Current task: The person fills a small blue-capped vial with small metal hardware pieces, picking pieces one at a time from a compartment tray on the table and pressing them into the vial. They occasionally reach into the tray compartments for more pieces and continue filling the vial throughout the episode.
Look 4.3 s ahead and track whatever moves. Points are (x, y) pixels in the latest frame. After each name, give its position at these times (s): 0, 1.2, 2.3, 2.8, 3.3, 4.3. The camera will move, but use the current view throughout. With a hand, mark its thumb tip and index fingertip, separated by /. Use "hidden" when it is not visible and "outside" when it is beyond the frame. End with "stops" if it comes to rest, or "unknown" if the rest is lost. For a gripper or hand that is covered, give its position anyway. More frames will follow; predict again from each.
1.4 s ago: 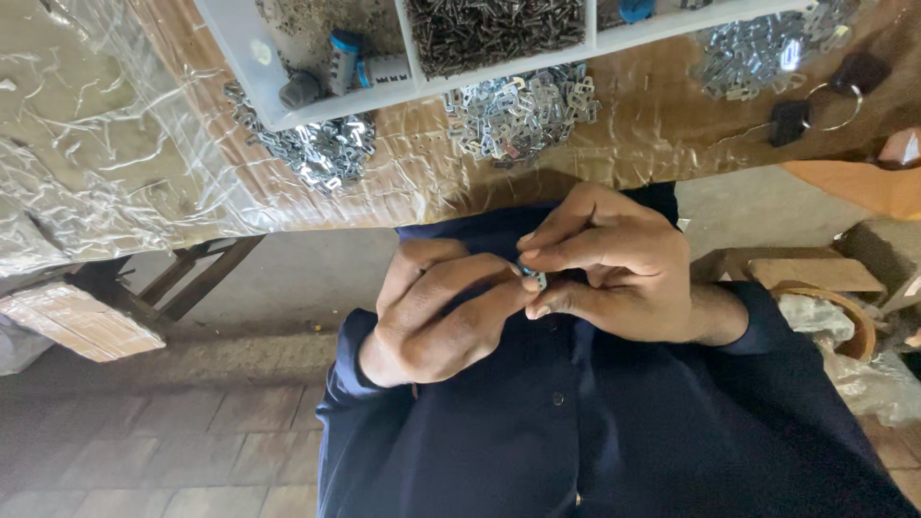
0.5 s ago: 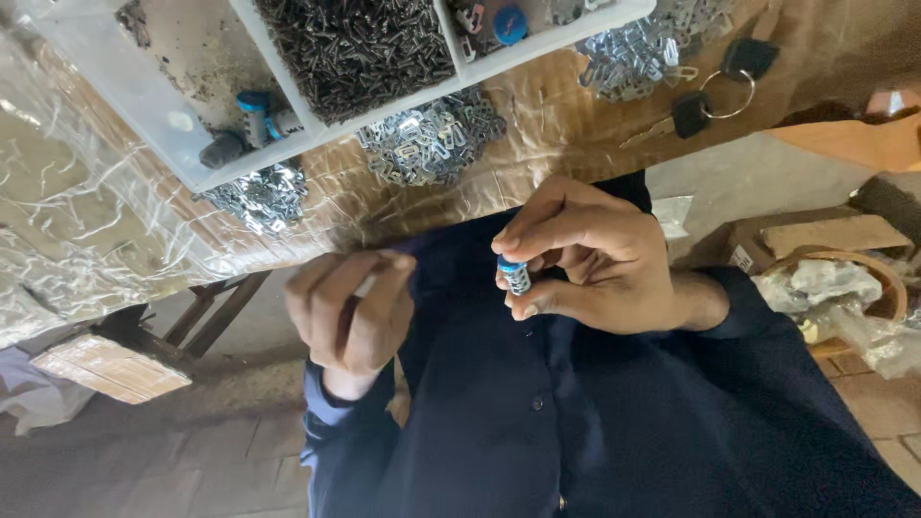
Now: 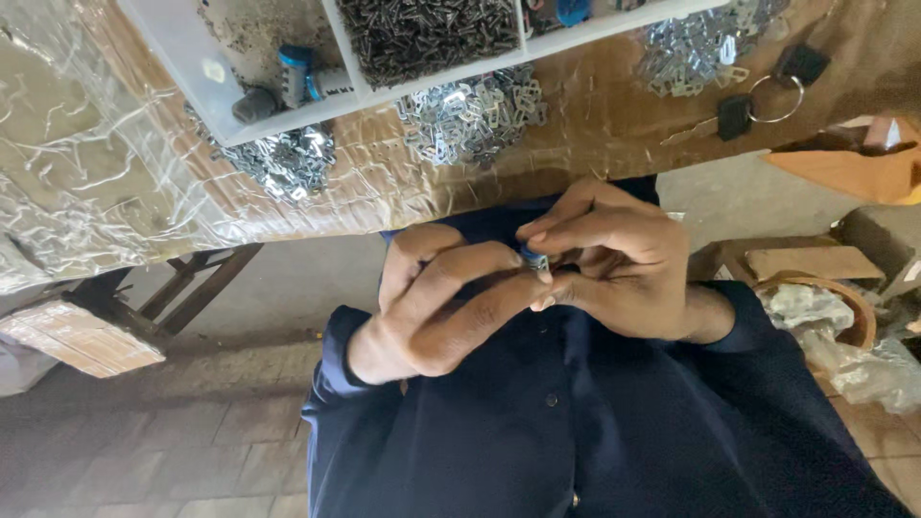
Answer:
blue-capped lock cylinder: (537, 263) (517, 268) (510, 264) (478, 315) (555, 269) (664, 249)
left hand: (521, 292)/(529, 283) (417, 222)/(363, 181) (475, 272)/(464, 277) (479, 332)/(464, 297) (386, 227)/(376, 231) (615, 198)/(613, 137)
right hand: (545, 293)/(534, 244) (527, 301)/(516, 255) (512, 289)/(509, 240) (499, 344)/(478, 297) (553, 301)/(558, 244) (645, 284)/(665, 228)

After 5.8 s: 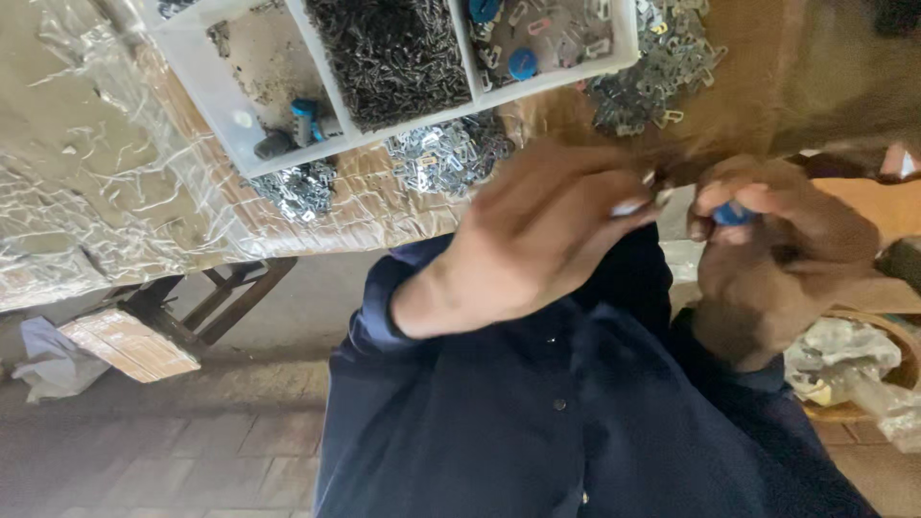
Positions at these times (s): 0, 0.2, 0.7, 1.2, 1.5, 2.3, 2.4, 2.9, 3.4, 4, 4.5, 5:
blue-capped lock cylinder: (732, 216) (551, 266) (460, 347) hidden hidden hidden hidden hidden hidden hidden hidden hidden
blue-capped lock cylinder: (328, 128) (328, 128) (328, 128) (367, 114) (398, 102) outside outside outside outside (435, 24) (433, 53) outside
black-headed keys on a ring: (640, 199) (465, 297) (328, 411) hidden hidden hidden hidden hidden hidden hidden hidden hidden
left hand: (612, 232)/(603, 196) (511, 293)/(486, 276) (400, 336)/(401, 331) (307, 110)/(296, 88) (361, 34)/(324, 10) (406, 24)/outside (409, 21)/outside (383, 18)/outside (402, 29)/(381, 1) (396, 50)/(361, 32) (400, 64)/(361, 57) (403, 16)/outside
right hand: (723, 221)/(741, 197) (580, 264)/(574, 239) (502, 364)/(473, 247) (375, 46)/(359, 7) (419, 92)/(380, 24) outside (467, 1)/outside (443, 28)/outside (450, 36)/outside (447, 65)/outside (447, 77)/(415, 0) (451, 36)/outside

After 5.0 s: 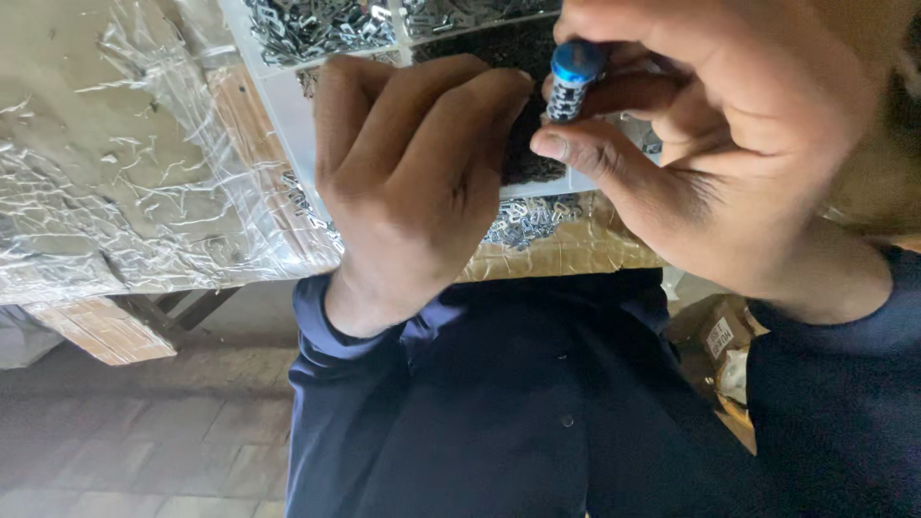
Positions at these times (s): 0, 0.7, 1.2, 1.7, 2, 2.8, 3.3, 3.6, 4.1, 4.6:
blue-capped lock cylinder: (571, 82) (547, 138) (559, 99) (554, 126) (556, 141) (577, 78) (555, 114) (551, 127) (510, 133) (540, 91)
left hand: (511, 99)/(507, 77) (502, 153)/(452, 124) (517, 115)/(489, 107) (503, 147)/(428, 98) (513, 155)/(434, 125) (518, 114)/(490, 95) (531, 132)/(507, 113) (517, 138)/(496, 125) (485, 123)/(466, 102) (491, 118)/(483, 103)
right hand: (560, 128)/(585, 32) (554, 170)/(584, 104) (555, 125)/(585, 59) (558, 141)/(589, 74) (555, 160)/(593, 103) (557, 141)/(569, 81) (582, 134)/(588, 68) (554, 153)/(566, 90) (513, 152)/(517, 102) (530, 123)/(537, 47)

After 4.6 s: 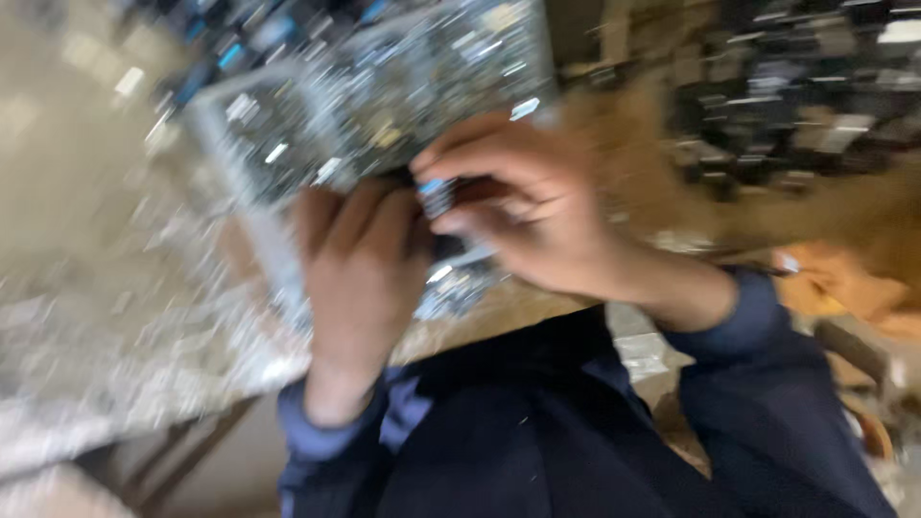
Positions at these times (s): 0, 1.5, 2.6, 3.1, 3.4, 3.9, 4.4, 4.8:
blue-capped lock cylinder: (436, 197) (448, 214) (459, 235) (690, 316) (614, 379) (622, 353) (768, 245) (731, 274)
black-headed keys on a ring: hidden hidden hidden hidden hidden (441, 415) (659, 264) (646, 267)
left hand: (420, 223)/(412, 214) (426, 229)/(411, 218) (435, 253)/(404, 245) (557, 292)/(546, 260) unknown
right hand: (437, 218)/(425, 173) (455, 225)/(441, 199) (446, 254)/(452, 224) (663, 343)/(698, 300) (607, 400)/(629, 370) (617, 380)/(644, 353) (731, 277)/(794, 239) (709, 307)/(763, 243)

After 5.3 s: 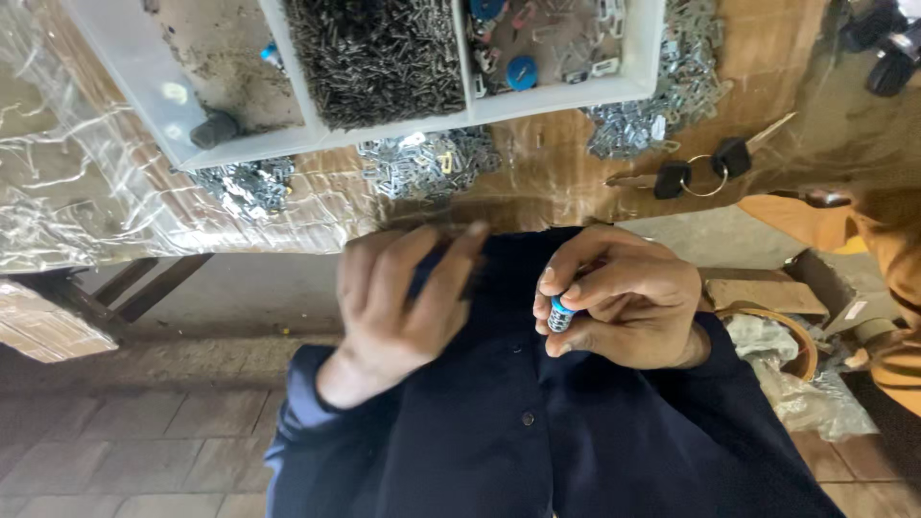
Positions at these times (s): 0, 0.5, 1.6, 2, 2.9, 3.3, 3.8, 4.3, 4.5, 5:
blue-capped lock cylinder: (561, 312) (546, 299) (507, 318) (483, 313) (498, 324) (532, 303) (502, 308) (477, 345) (543, 299) (514, 294)
left hand: (467, 245)/(475, 214) (469, 252)/(468, 252) (444, 280)/(425, 256) (367, 226)/(316, 182) (372, 265)/(368, 252) (427, 264)/(426, 280) (490, 308)/(482, 307) (474, 346)/(465, 303) (495, 261)/(491, 234) (479, 323)/(468, 318)
right hand: (561, 339)/(569, 297) (541, 327)/(555, 281) (510, 342)/(504, 292) (497, 341)/(484, 296) (501, 344)/(498, 304) (529, 329)/(536, 282) (507, 327)/(510, 288) (486, 370)/(473, 333) (534, 329)/(541, 280) (519, 320)/(520, 273)

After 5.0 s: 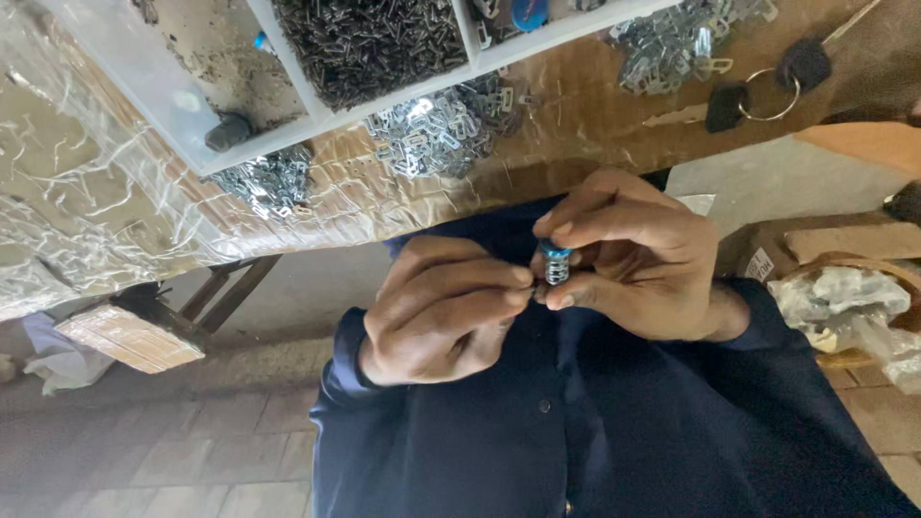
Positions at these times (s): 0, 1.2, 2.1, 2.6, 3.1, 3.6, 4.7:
blue-capped lock cylinder: (555, 262) (551, 275) (596, 262) (589, 270) (592, 276) (563, 263) (570, 265)
left hand: (520, 296)/(507, 291) (540, 304)/(542, 279) (529, 186)/(516, 125) (557, 187)/(518, 114) (517, 198)/(521, 172) (560, 282)/(553, 274) (557, 284)/(548, 284)
right hand: (564, 290)/(560, 238) (562, 302)/(552, 248) (598, 288)/(601, 236) (596, 298)/(596, 246) (589, 302)/(593, 255) (566, 289)/(569, 240) (575, 290)/(575, 241)

